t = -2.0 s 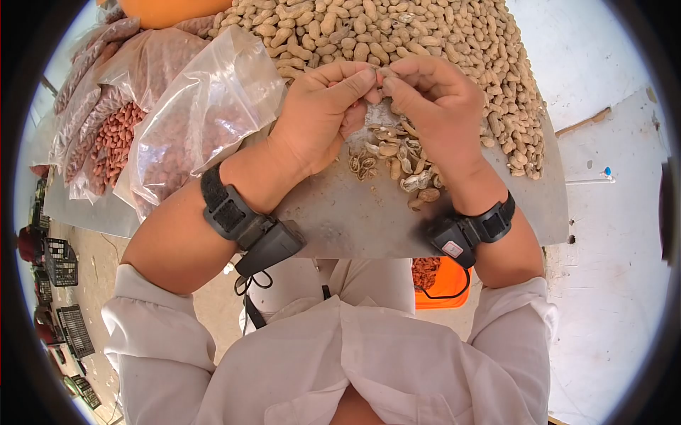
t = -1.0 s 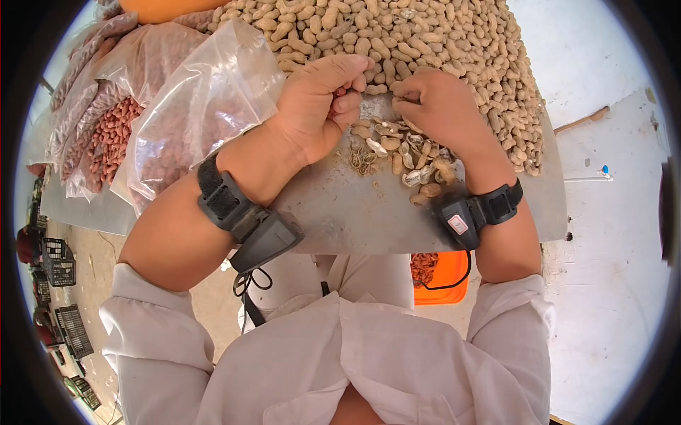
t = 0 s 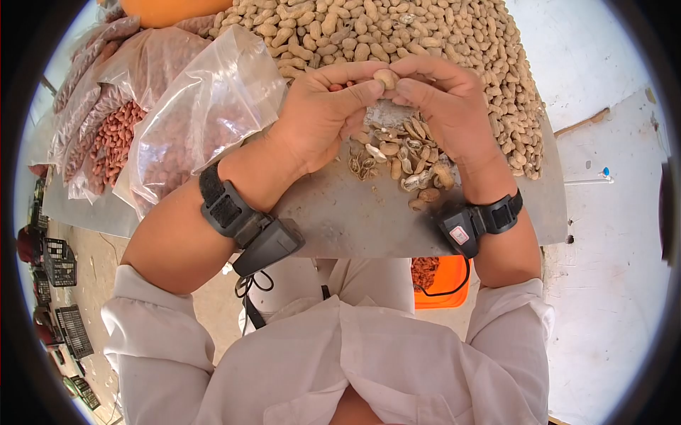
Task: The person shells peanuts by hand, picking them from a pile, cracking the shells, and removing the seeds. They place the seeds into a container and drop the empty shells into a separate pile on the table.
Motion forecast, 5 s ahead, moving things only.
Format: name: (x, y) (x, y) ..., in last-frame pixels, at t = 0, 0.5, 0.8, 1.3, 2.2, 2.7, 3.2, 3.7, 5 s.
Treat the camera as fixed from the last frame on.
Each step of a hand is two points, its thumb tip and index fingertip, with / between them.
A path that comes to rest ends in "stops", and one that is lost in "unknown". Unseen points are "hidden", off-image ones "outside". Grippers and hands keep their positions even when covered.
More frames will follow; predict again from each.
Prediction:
tan peanut pod: (385, 80) (383, 81) (383, 95) (387, 95) (389, 81) (408, 93) hidden hidden hidden
tan peanut pod: hidden hidden hidden hidden hidden hidden (404, 78) (405, 78) (374, 74)
handful of red peanut kernels: (343, 86) (343, 90) (350, 100) (349, 97) (355, 109) (338, 99) (340, 102) (346, 103) (343, 82)
left hand: (379, 82)/(389, 72) (384, 92)/(387, 78) (382, 102)/(388, 100) (383, 98)/(394, 101) (366, 72)/(392, 66) (348, 65)/(370, 77) (355, 68)/(373, 77) (363, 72)/(372, 79) (376, 74)/(385, 78)
right hand: (399, 86)/(393, 70) (398, 88)/(394, 69) (383, 108)/(377, 84) (388, 107)/(380, 86) (392, 94)/(385, 72) (414, 95)/(404, 85) (423, 97)/(422, 92) (418, 83)/(417, 76) (386, 87)/(381, 84)

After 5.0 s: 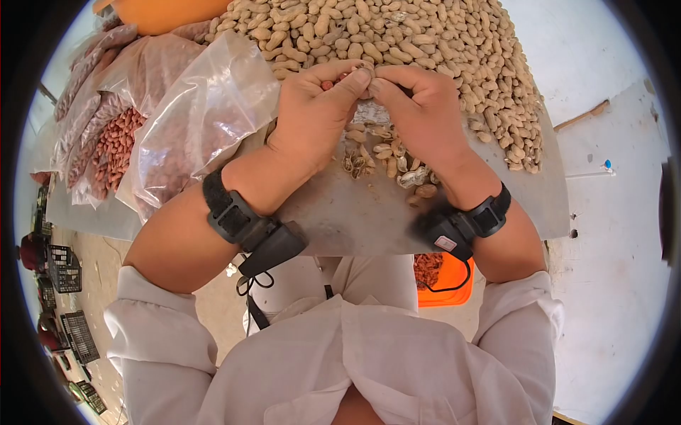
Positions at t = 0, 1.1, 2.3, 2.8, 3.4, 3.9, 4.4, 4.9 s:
tan peanut pod: (365, 72) (367, 76) (359, 67) (357, 72) (366, 72) (362, 72) (367, 74) (380, 92)
handful of red peanut kernels: (334, 82) (339, 101) (332, 86) hidden hidden (333, 86) (338, 90) (348, 103)
left hand: (366, 72)/(376, 76) (346, 65)/(360, 76) (368, 84)/(366, 96) (364, 87)/(363, 104) (369, 90)/(371, 96) (366, 85)/(366, 95) (376, 85)/(375, 97) (383, 104)/(387, 107)
right hand: (377, 85)/(372, 82) (382, 84)/(374, 70) (374, 86)/(368, 73) (377, 79)/(372, 75) (390, 67)/(377, 71) (384, 86)/(389, 83) (383, 84)/(384, 76) (418, 69)/(416, 66)

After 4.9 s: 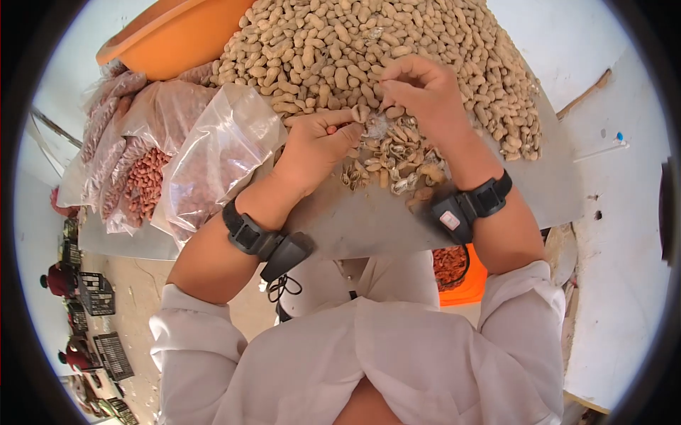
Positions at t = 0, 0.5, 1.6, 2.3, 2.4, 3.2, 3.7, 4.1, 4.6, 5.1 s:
handful of red peanut kernels: (333, 129) (345, 137) hidden hidden hidden hidden hidden hidden hidden hidden
left hand: (361, 124)/(368, 125) (350, 100)/(358, 119) (244, 130)/(249, 126) (357, 100)/(361, 90) (359, 90)/(364, 78) (356, 97)/(357, 81) (358, 98)/(358, 91) (360, 98)/(359, 99) (345, 88)/(350, 79) (337, 93)/(357, 88)
right hand: (385, 88)/(384, 85) (377, 114)/(376, 105) (384, 97)/(380, 93) (384, 114)/(369, 98) (385, 117)/(368, 101) (369, 97)/(367, 88) (368, 105)/(366, 97) (369, 104)/(369, 101) (378, 82)/(369, 82) (365, 100)/(359, 89)

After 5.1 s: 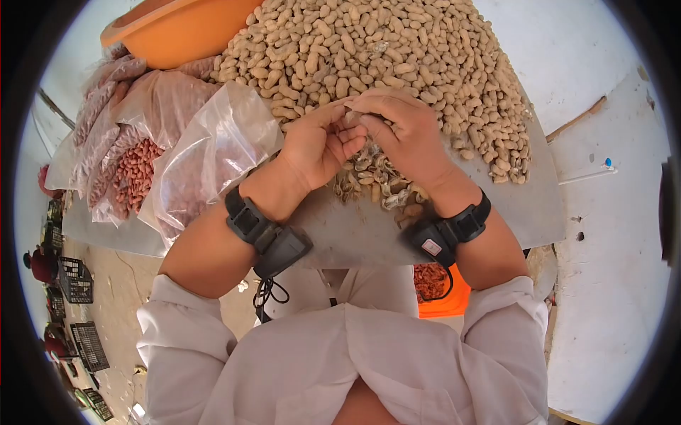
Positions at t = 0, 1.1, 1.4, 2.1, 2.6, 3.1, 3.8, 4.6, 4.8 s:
tan peanut pod: hidden (380, 104) (378, 105) (367, 115) (361, 105) (352, 105) (346, 109) hidden hidden
left hand: (339, 105)/(358, 102) (342, 102)/(357, 107) (353, 105)/(358, 100) (367, 122)/(371, 121) (355, 107)/(361, 108) (343, 105)/(348, 109) (338, 104)/(351, 111) (326, 94)/(341, 100) (332, 97)/(345, 102)
right hand: (368, 117)/(364, 105) (394, 111)/(383, 101) (385, 107)/(378, 98) (371, 113)/(368, 113) (374, 101)/(364, 102) (366, 116)/(357, 108) (366, 147)/(347, 144) (402, 130)/(394, 121) (401, 132)/(391, 124)

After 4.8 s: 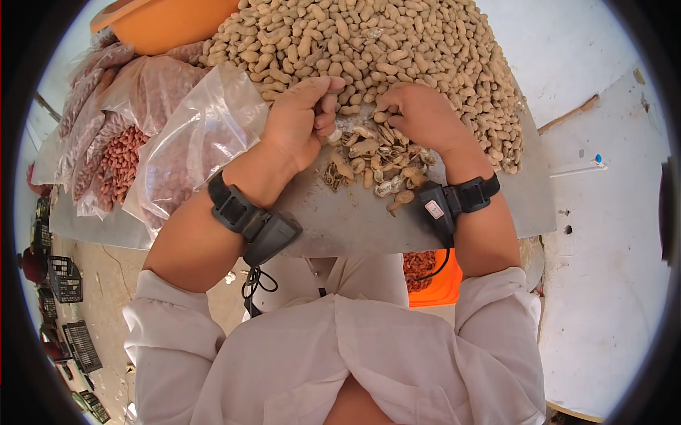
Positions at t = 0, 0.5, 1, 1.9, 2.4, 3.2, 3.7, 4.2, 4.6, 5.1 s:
tan peanut pod: (381, 117) (382, 119) (370, 97) (361, 88) (353, 85) (407, 119) hidden hidden hidden hidden
tan peanut pod: hidden hidden hidden hidden hidden hidden (400, 108) (397, 109) (372, 98) (366, 99)
left hand: (326, 79)/(339, 85) (345, 92)/(351, 91) (362, 104)/(367, 97) (361, 95)/(364, 97) (338, 81)/(351, 90) (358, 106)/(363, 110) (346, 132)/(354, 124) (348, 99)/(358, 96) (370, 116)/(370, 110) (367, 115)/(361, 109)
right hand: (395, 117)/(385, 109) (396, 118)/(389, 113) (379, 103)/(369, 91) (372, 92)/(365, 88) (369, 93)/(364, 80) (397, 98)/(390, 101) (419, 119)/(417, 111) (410, 113)/(411, 108) (378, 98)/(372, 91) (368, 100)/(367, 97)

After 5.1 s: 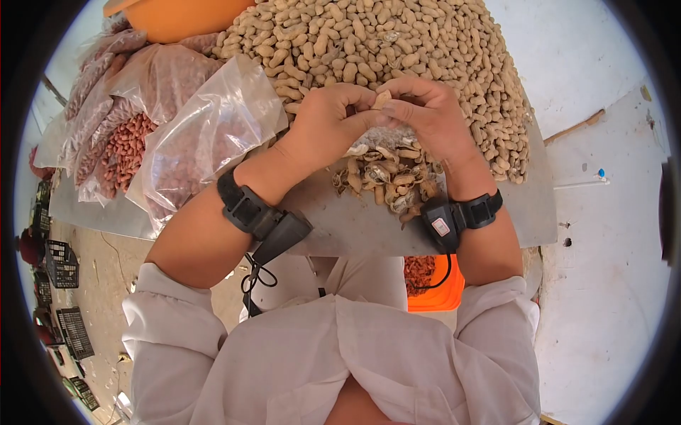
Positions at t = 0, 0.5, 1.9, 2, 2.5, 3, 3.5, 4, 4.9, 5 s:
tan peanut pod: (382, 101) (379, 93) (388, 118) (400, 134) (408, 155) (408, 155) (408, 155) (408, 155) hidden hidden
left hand: (382, 117)/(376, 110) (380, 110)/(379, 109) (376, 107)/(379, 125) (372, 103)/(376, 119) (366, 145)/(366, 147) (370, 110)/(375, 111) (365, 82)/(371, 95) (380, 96)/(380, 93) (370, 88)/(376, 97) (367, 84)/(375, 90)
right hand: (385, 102)/(384, 99) (385, 94)/(380, 96) (392, 116)/(387, 108) (400, 120)/(395, 118) (412, 125)/(417, 115) (424, 111)/(426, 104) (394, 103)/(390, 96) (379, 103)/(388, 90) (380, 100)/(375, 111) (385, 91)/(375, 102)

